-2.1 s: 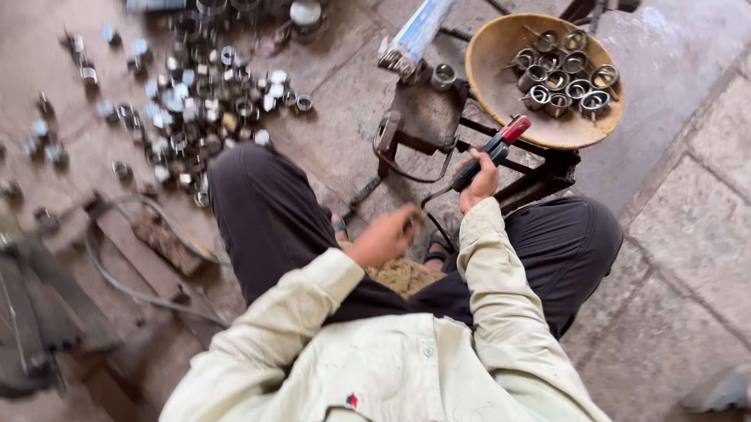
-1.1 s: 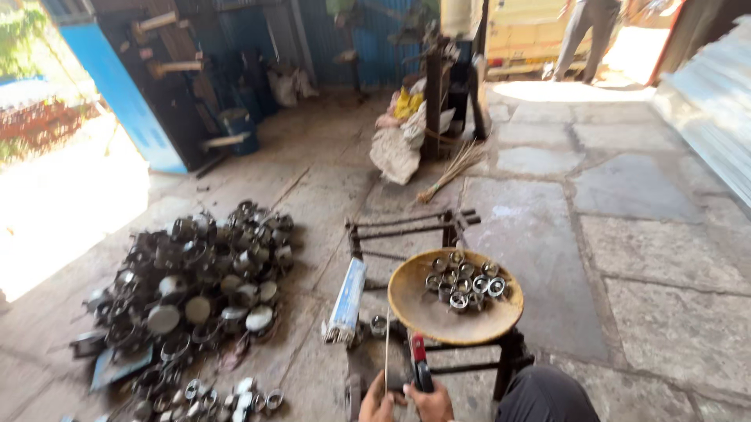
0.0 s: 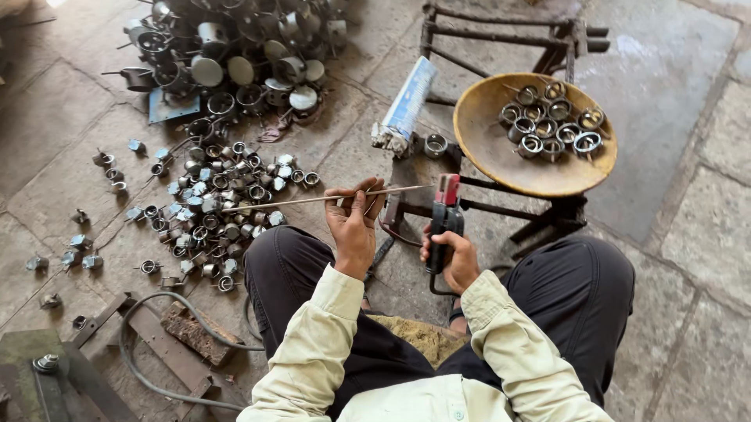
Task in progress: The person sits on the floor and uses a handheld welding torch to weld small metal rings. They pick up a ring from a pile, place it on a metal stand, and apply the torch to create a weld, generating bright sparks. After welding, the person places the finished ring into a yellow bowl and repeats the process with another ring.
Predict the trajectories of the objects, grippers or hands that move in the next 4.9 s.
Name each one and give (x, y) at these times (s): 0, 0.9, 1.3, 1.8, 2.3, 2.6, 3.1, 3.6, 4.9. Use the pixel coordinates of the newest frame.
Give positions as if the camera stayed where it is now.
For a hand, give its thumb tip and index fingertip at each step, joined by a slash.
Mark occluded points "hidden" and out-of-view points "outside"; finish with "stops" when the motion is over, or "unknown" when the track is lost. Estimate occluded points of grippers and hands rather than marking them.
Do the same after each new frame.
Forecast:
red and black electrode holder: (444, 220) (440, 216) (438, 215) (460, 198) (503, 204) (666, 228) (713, 224) (744, 231) (647, 245)
welding rod: (323, 198) (327, 202) (325, 202) (365, 160) (493, 165) (581, 168) outside outside (628, 193)
steel ring with pin and hexagonal base: (530, 145) (530, 145) (530, 145) (530, 145) (530, 145) (530, 145) (542, 143) (526, 135) (455, 141)
left hand: (360, 193)/(351, 192) (381, 192)/(371, 190) (387, 188)/(378, 187) (376, 164)/(374, 143) (421, 140)/(427, 121) (507, 146)/(524, 127) (531, 149)/(542, 144) (529, 134)/(525, 128) (441, 136)/(440, 135)
right hand: (440, 237)/(429, 230) (437, 242)/(424, 234) (435, 242)/(425, 233) (444, 227)/(443, 210) (485, 219)/(486, 207) (640, 223)/(647, 216) (666, 213)/(708, 229) (665, 227)/outside (590, 260)/(676, 248)

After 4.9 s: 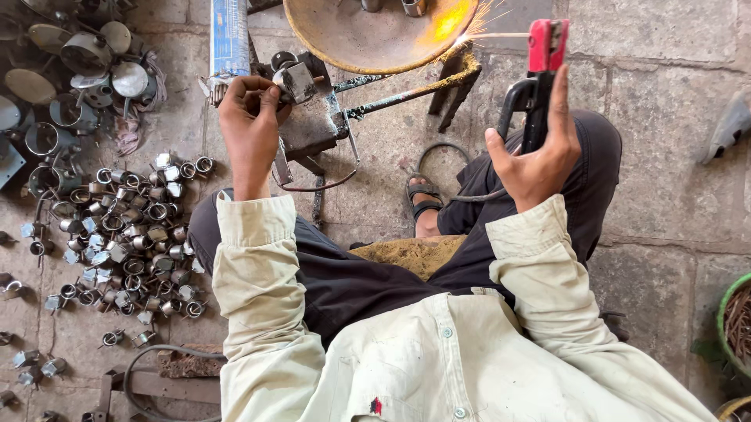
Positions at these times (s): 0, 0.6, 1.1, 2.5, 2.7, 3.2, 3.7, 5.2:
red and black electrode holder: (540, 84) (586, 83) (556, 95) (454, 166) (460, 159) (619, 115) (469, 128) (436, 159)
welding rod: (495, 35) (527, 37) (513, 41) (445, 86) (449, 83) (422, 72) (392, 58) (357, 103)
steel ring with pin and hexagonal base: (295, 82) (299, 81) (301, 80) (302, 83) (304, 81) (283, 88) (281, 107) (275, 114)
left hand: (274, 88)/(272, 87) (279, 85)/(276, 85) (280, 84)/(278, 84) (281, 87)/(280, 87) (282, 88)/(280, 88) (264, 96)/(263, 94) (269, 112)/(264, 112) (259, 133)/(259, 129)
right hand: (496, 131)/(568, 74) (532, 132)/(613, 82) (508, 136)/(587, 86) (454, 192)/(456, 146) (455, 191)/(463, 142) (562, 139)/(648, 103) (440, 170)/(491, 119) (414, 204)/(447, 137)

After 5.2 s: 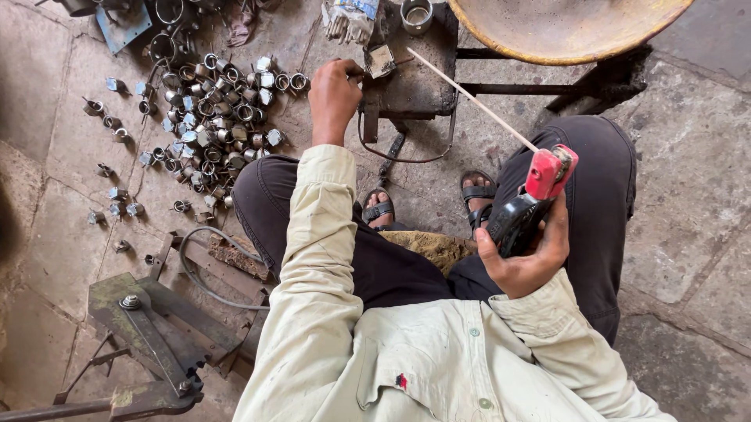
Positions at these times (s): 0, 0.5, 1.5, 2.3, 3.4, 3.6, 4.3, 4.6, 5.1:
welding rod: (472, 100) (477, 98) (462, 107) (463, 104) (465, 105) (459, 107) (462, 111) (463, 112) (466, 106)
right hand: (482, 233)/(556, 181) (487, 232)/(570, 194) (479, 240)/(551, 199) (478, 235)/(548, 196) (477, 235)/(548, 201) (473, 237)/(542, 200) (472, 237)/(542, 197) (471, 235)/(539, 195) (476, 231)/(544, 185)

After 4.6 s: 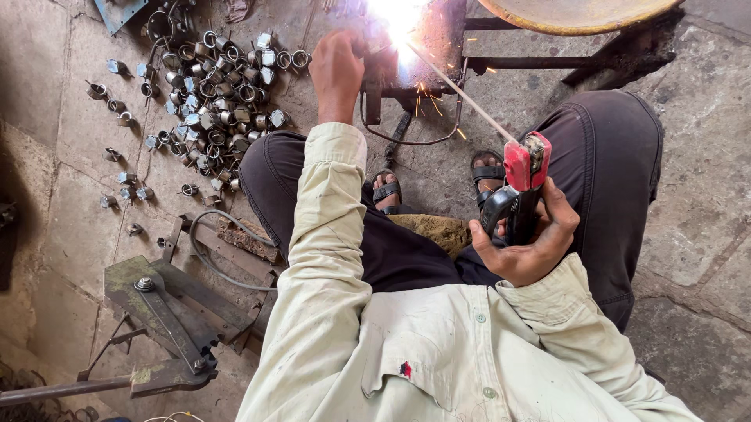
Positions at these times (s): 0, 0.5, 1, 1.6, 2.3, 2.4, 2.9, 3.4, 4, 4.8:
red and black electrode holder: (520, 188) (528, 180) (544, 179) (534, 179) (534, 173) (534, 173) (533, 174) (532, 173) (533, 169) (542, 187)
welding rod: (462, 94) (465, 86) (477, 76) (464, 82) (473, 87) (473, 87) (463, 80) (461, 80) (469, 82) (466, 71)
steel ring with pin and hexagonal base: (375, 35) (374, 33) (375, 38) (376, 35) (373, 34) (373, 34) (376, 35) (375, 35) (371, 33) (359, 48)
left hand: (358, 53)/(357, 49) (355, 50)/(357, 46) (351, 50)/(356, 49) (348, 50)/(357, 49) (355, 54)/(354, 36) (355, 53)/(355, 38) (347, 49)/(355, 41) (347, 49)/(356, 46) (353, 50)/(355, 39) (347, 66)/(340, 56)
right hand: (472, 223)/(542, 182) (477, 218)/(549, 170) (491, 214)/(573, 176) (481, 217)/(554, 172) (482, 215)/(557, 169) (481, 215)/(556, 167) (479, 215)/(552, 167) (478, 214)/(550, 167) (481, 210)/(557, 164) (487, 216)/(563, 183)

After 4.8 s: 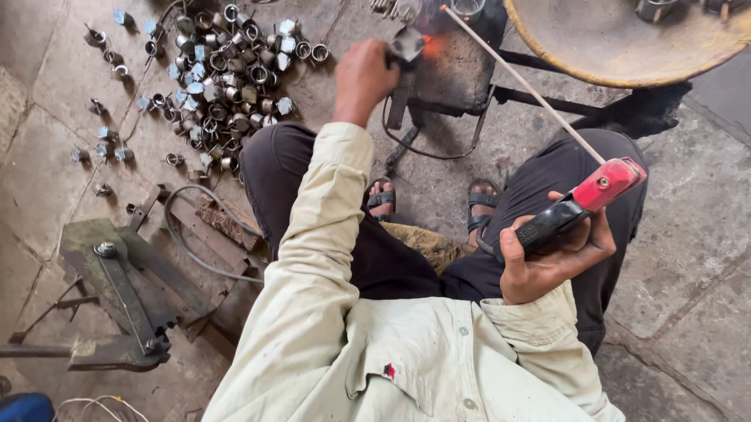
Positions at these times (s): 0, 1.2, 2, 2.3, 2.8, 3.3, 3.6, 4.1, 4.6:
red and black electrode holder: (573, 207) outside outside outside outside (636, 223) (616, 223) (584, 217) (583, 215)
welding rod: (523, 84) outside outside outside outside (644, 75) (628, 79) (556, 93) (542, 107)
steel ring with pin and hexagonal base: hidden outside outside outside (566, 7) (425, 74) (429, 62) (427, 53) (433, 46)
left hand: (390, 60)/(386, 49) (631, 1)/outside outside outside (559, 4)/outside (408, 65)/(404, 67) (413, 60)/(411, 59) (406, 59)/(411, 54) (393, 54)/(398, 47)
right hand: (513, 226)/(592, 207) (695, 219)/outside (721, 224)/outside (726, 224)/outside (705, 234)/outside (562, 231)/(663, 234) (537, 231)/(639, 230) (519, 238)/(618, 217) (524, 243)/(615, 208)

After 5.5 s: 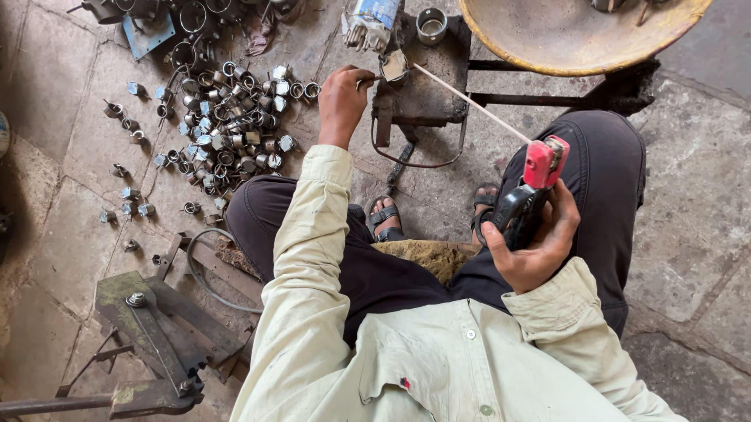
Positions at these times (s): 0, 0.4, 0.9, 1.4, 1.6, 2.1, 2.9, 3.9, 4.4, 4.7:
welding rod: (472, 103) (471, 105) (472, 109) (474, 105) (491, 117) (481, 106) (467, 98) (475, 99) stops

